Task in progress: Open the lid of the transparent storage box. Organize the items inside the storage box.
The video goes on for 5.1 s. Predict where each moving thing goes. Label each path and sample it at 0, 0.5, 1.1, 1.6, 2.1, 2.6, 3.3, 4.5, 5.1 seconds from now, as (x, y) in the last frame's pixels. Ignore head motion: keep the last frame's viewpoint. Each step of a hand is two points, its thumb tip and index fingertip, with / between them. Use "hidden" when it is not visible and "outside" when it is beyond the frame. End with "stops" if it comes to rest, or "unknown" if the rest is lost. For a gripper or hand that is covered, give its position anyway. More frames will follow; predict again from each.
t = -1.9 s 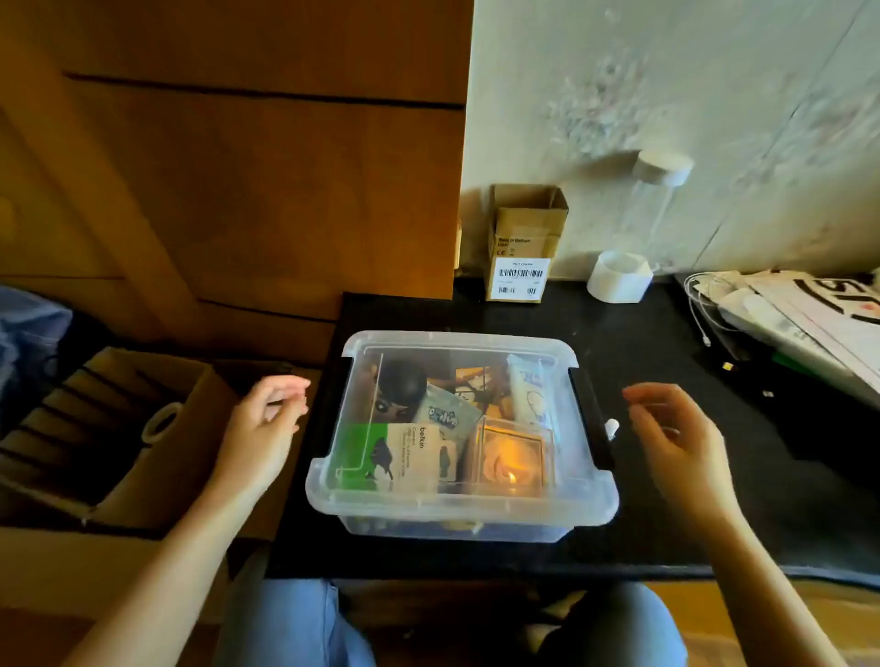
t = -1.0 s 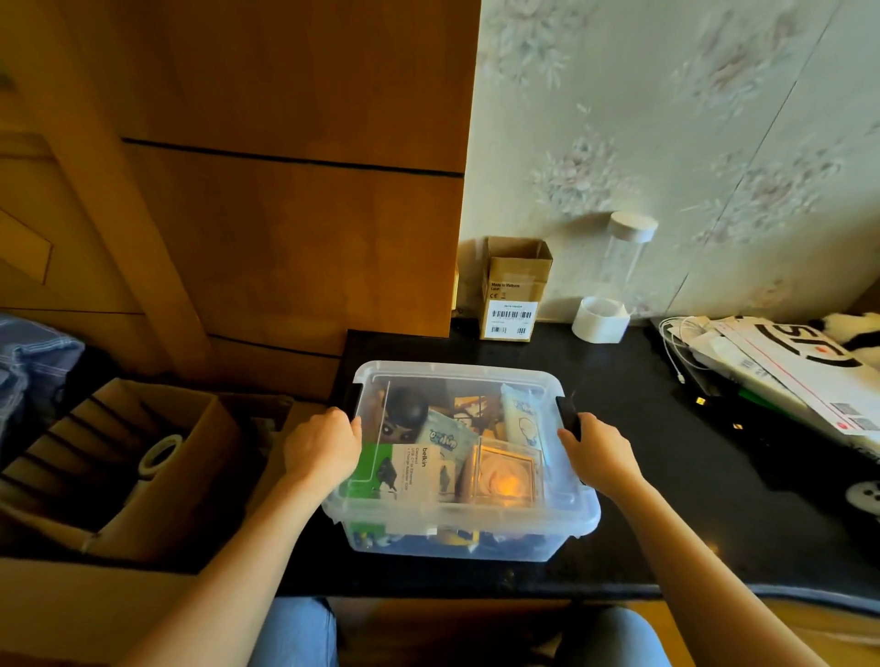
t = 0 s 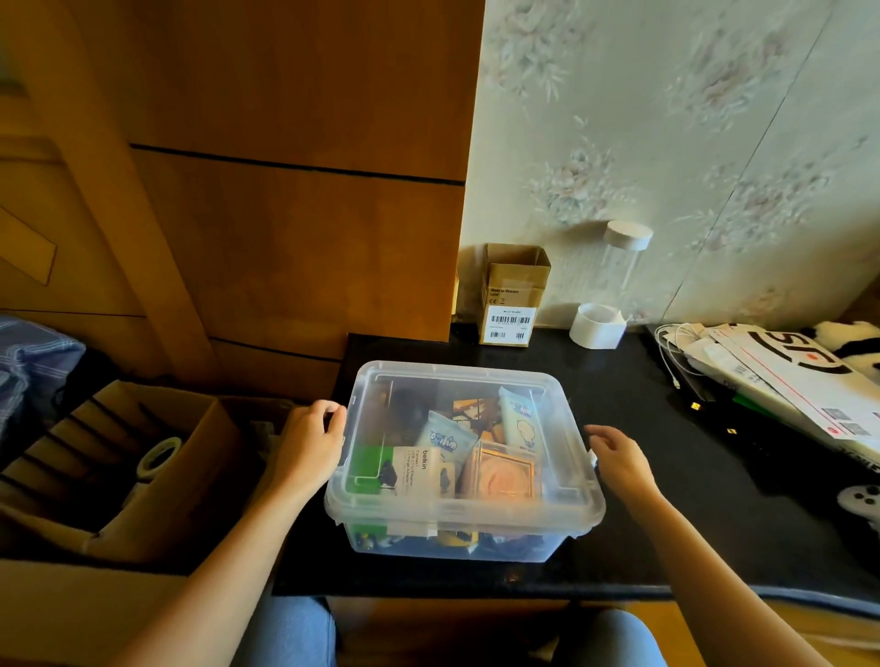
clear plastic lid: (465, 444) (458, 440) (505, 300) (478, 354) (631, 387) (731, 490) (692, 500) (691, 492) (691, 492)
small bottle with white cap: (593, 461) (593, 461) (593, 461) (593, 461) (593, 461) (593, 461) (593, 461) (596, 460) (605, 402)
left hand: (338, 406)/(340, 415) (338, 421)/(349, 417) (379, 307)/(372, 290) (406, 357)/(413, 329) (576, 383)/(581, 363) (664, 514)/(670, 501) (644, 527)/(646, 523) (494, 398)/(511, 403) (490, 395)/(492, 410)
right hand: (595, 438)/(582, 429) (566, 423)/(554, 432) (583, 330)/(587, 315) (520, 419)/(518, 387) (734, 452)/(713, 453) (864, 564)/(841, 553) (798, 565)/(810, 552) (590, 457)/(598, 447) (607, 394)/(608, 398)

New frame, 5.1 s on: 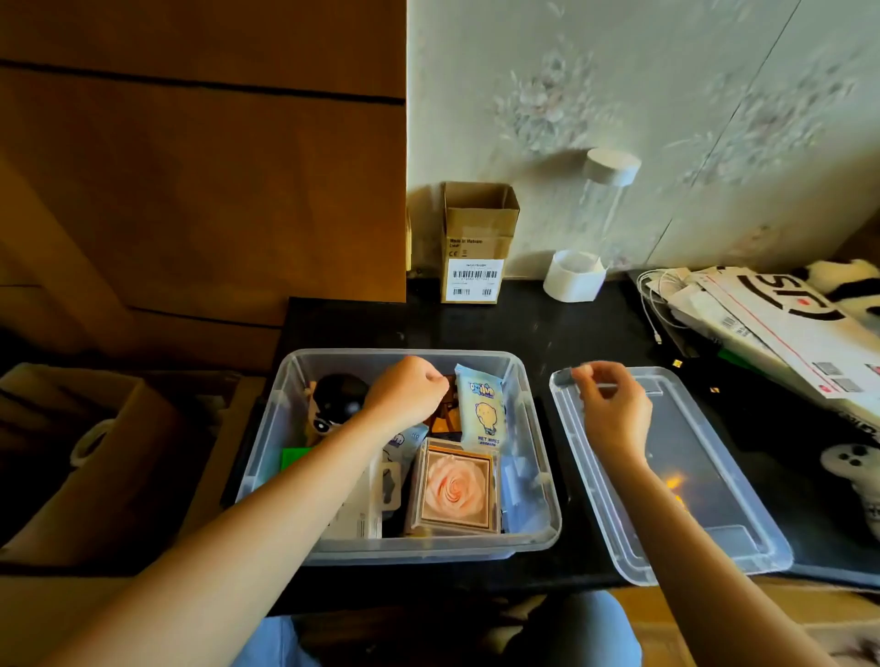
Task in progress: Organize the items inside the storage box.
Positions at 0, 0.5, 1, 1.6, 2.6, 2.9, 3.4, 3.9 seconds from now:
small bottle with white cap: (577, 377) (495, 369) (492, 369) (485, 371) (496, 370) (495, 368) (487, 371) (476, 387)
blue wet wipes pack: (481, 408) (484, 413) (479, 413) (388, 398) (328, 439) stops
left hand: (442, 376)/(445, 393) (490, 395)/(451, 369) (483, 412)/(455, 390) (372, 379)/(365, 375) (497, 434)/(490, 413) (500, 438)/(486, 432) (455, 431)/(443, 429) (474, 442)/(456, 448)
right hand: (581, 368)/(581, 372) (508, 353)/(510, 358) (499, 352)/(506, 356) (497, 354)/(501, 357) (506, 357)/(511, 362) (504, 357)/(510, 365) (493, 360)/(501, 366) (476, 375)/(484, 371)

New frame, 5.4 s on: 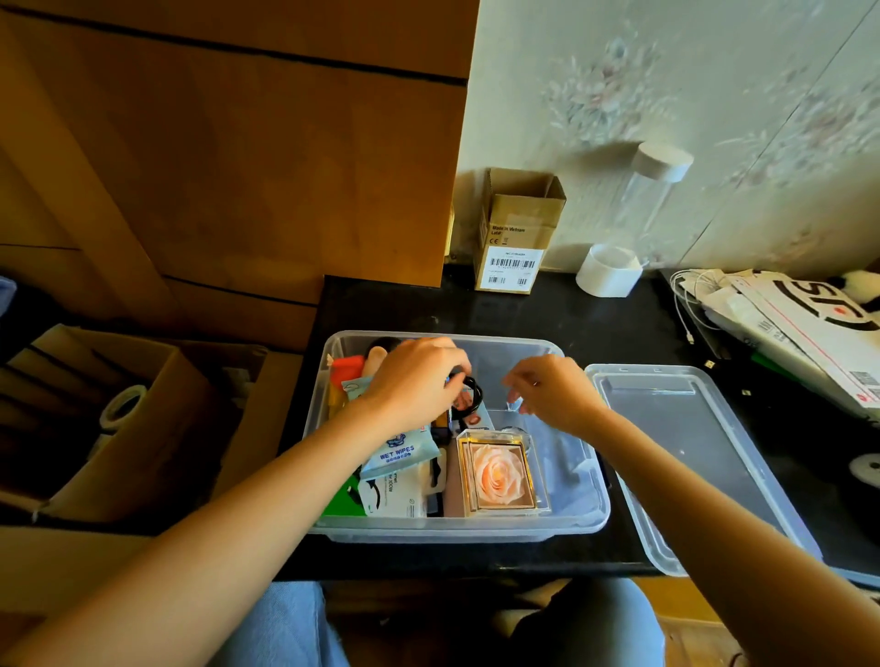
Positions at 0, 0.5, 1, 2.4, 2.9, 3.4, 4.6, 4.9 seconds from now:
transparent storage box: (451, 437) (451, 437) (451, 437) (451, 437) (451, 437) (451, 437) (443, 458) (442, 464)
blue wet wipes pack: (392, 437) (395, 428) (396, 403) (394, 503) stops
green and white Belkin box: (385, 490) (385, 490) (375, 473) (513, 354) (513, 347) (505, 350) (489, 357) (488, 355)
blue mini fan box: (467, 403) (467, 403) (467, 403) (467, 403) hidden hidden (459, 429) (458, 427)
left hand: (462, 365)/(470, 368) (422, 466)/(412, 366) (407, 421)/(401, 363) (453, 397)/(448, 399) (499, 414)/(493, 406) (504, 426)/(490, 419) (486, 413)/(470, 391) (481, 418)/(471, 397)
right hand: (516, 373)/(508, 385) (459, 406)/(444, 415) (415, 447)/(428, 442) (531, 345)/(537, 324) (531, 338)/(533, 320) (528, 351)/(530, 324) (516, 355)/(517, 339) (519, 354)/(519, 339)

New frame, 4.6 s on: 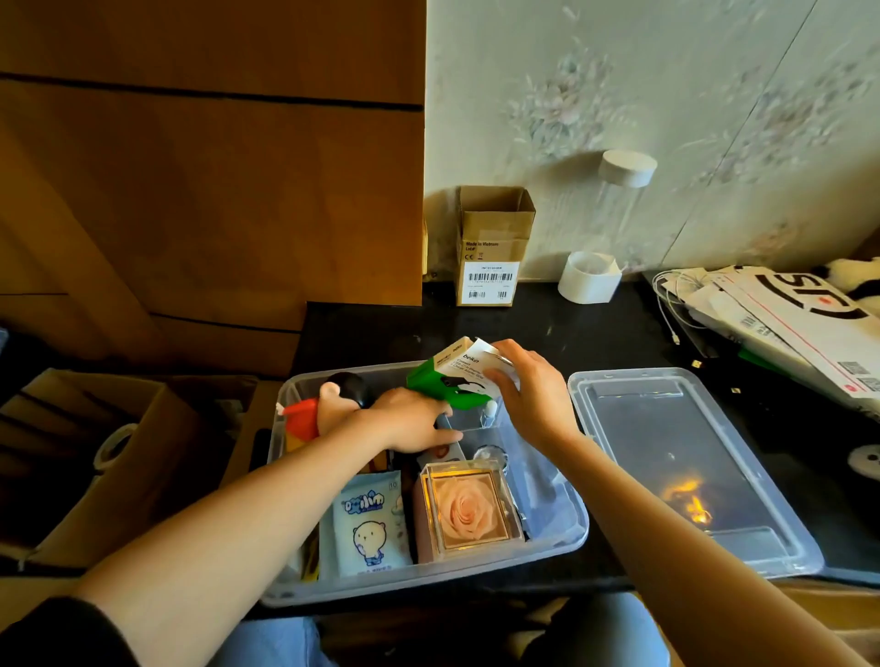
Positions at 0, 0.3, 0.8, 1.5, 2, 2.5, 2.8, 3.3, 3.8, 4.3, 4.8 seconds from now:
green and white Belkin box: (461, 374) (458, 372) (465, 364) (464, 359) (466, 360) (456, 379) (447, 403) (436, 403) (438, 412) (442, 410) (447, 411)
blue mini fan box: (440, 448) (437, 446) (430, 435) (432, 430) (438, 436) (372, 491) (373, 530) stops
left hand: (463, 431)/(450, 409) (457, 436)/(450, 414) (439, 453)/(455, 385) (438, 442)/(424, 399) (456, 411)/(439, 385) (337, 494)/(353, 454) (387, 414)/(393, 416) (427, 444)/(382, 456) (414, 434)/(404, 445) (424, 385)/(421, 358) (418, 378)/(419, 386)
right hand: (488, 370)/(488, 353) (491, 368)/(489, 353) (500, 359)/(499, 343) (503, 355)/(502, 340) (503, 355)/(504, 338) (490, 374)/(490, 357) (470, 387)/(467, 368) (448, 398)/(434, 365) (455, 412)/(453, 376) (490, 415)/(488, 422) (494, 412)/(478, 390)

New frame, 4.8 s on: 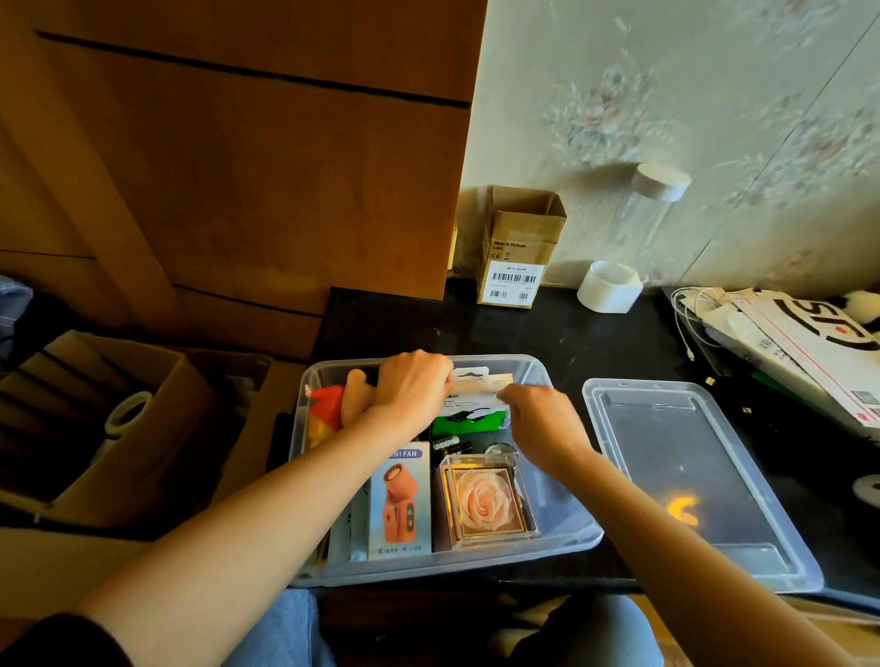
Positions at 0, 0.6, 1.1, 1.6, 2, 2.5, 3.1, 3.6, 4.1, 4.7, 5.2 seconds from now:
green and white Belkin box: (472, 403) (485, 418) (485, 416) (488, 416) (488, 416) (488, 416) (488, 416) (488, 416) (488, 416) (482, 419) (497, 412)
clear case with pink rose: (485, 501) (485, 501) (485, 501) (485, 501) (485, 501) (492, 522) (492, 481) (398, 471) (349, 487) (344, 484) (428, 410)
silver-faced wristwatch: (500, 455) (500, 455) (500, 455) hidden hidden hidden hidden (521, 466) (449, 536) (455, 521) (455, 521)
left hand: (444, 369)/(444, 376) (460, 386)/(449, 377) (470, 395)/(465, 384) (465, 380)/(463, 380) (467, 398)/(456, 402) (510, 491)/(469, 498) (500, 454)/(505, 437) (411, 431)/(434, 422) (360, 453)/(388, 433) (357, 460)/(386, 430) (442, 390)/(450, 362)
right hand: (515, 409)/(500, 386) (554, 422)/(550, 368) (529, 424)/(515, 416) (505, 457)/(496, 442) (505, 452)/(505, 445) (504, 462)/(502, 451) (492, 469)/(486, 451) (510, 447)/(504, 440) (455, 509)/(436, 493) (507, 435)/(480, 416) (507, 433)/(477, 419)

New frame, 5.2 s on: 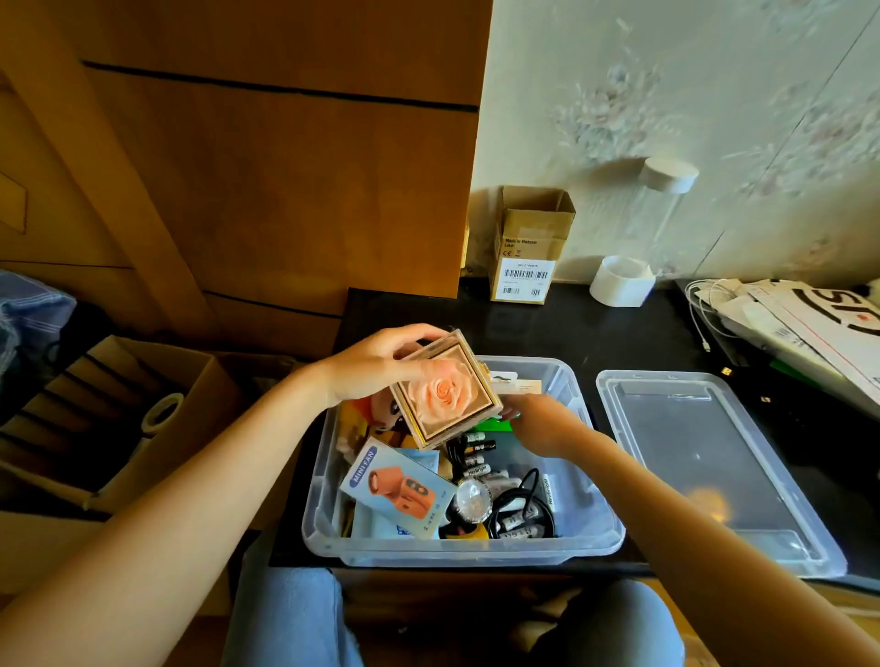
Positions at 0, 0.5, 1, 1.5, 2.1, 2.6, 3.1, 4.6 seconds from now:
clear case with pink rose: (444, 391) (419, 427) (417, 424) (412, 426) (385, 476) (383, 489) stops
blue mini fan box: (397, 488) (397, 488) (400, 506) (400, 508) (484, 404) (484, 398) (490, 378) (483, 401)
left hand: (456, 372)/(464, 348) (438, 407)/(454, 387) (434, 407)/(450, 383) (425, 408)/(442, 381) (411, 456)/(422, 442) (489, 396)/(483, 349) (491, 386)/(479, 353) (483, 403)/(472, 361)
right hand: (521, 420)/(492, 408) (445, 489)/(439, 482) (431, 503)/(443, 512) (433, 492)/(434, 483) (499, 430)/(505, 404) (497, 438)/(498, 405) (496, 450)/(491, 442) (521, 446)/(521, 437)

